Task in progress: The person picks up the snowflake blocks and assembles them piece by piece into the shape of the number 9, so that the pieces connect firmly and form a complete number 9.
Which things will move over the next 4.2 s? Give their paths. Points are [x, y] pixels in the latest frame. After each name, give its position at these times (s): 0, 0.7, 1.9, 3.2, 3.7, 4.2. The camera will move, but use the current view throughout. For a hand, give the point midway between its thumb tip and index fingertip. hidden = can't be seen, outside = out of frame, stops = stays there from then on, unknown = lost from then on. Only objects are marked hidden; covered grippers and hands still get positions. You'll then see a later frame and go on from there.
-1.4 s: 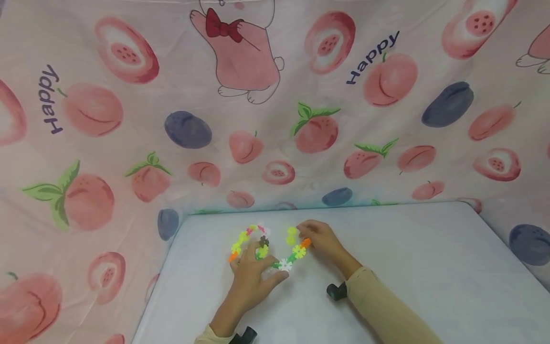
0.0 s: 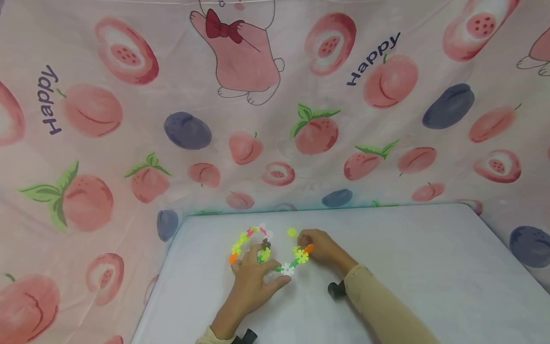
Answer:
yellow snowflake block: [300, 243] [313, 242] stops
right hand: [302, 247] [315, 240] [314, 240] [311, 243] [310, 242] [309, 232]

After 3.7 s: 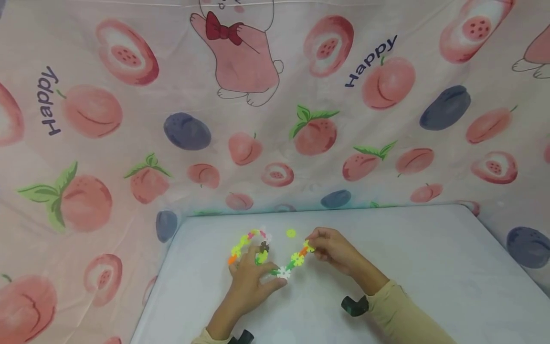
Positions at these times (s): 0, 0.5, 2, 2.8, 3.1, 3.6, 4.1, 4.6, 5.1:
yellow snowflake block: [291, 233] [291, 233] [292, 235] [303, 237] [310, 236] [313, 238] stops
right hand: [309, 243] [308, 232] [294, 235] [308, 238] [312, 237] stops

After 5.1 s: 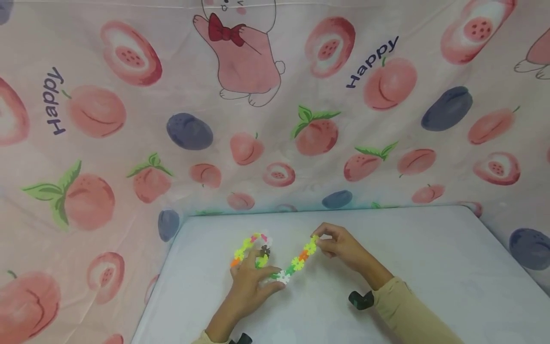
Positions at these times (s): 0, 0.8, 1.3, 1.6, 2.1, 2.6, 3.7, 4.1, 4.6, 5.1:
multicolored snowflake block chain: [264, 261] [295, 248] [292, 247] [283, 247] [284, 246] [299, 264] [321, 271] [327, 273] stops
yellow snowflake block: [310, 247] [316, 223] [291, 198] [260, 199] [246, 212] [256, 242] [281, 273] [294, 288] [298, 298] [304, 304]
yellow snowflake block: [315, 239] [320, 213] [294, 189] [262, 191] [246, 203] [252, 234] [275, 266] [286, 284] [290, 297] [295, 304]
left hand: [286, 278] [296, 262] [289, 243] [274, 235] [269, 245] [267, 252] [285, 273] [294, 291] [296, 304] [299, 315]
right hand: [315, 240] [315, 232] [305, 244] [309, 244] [319, 238] [331, 243] [335, 228] [328, 230] stops

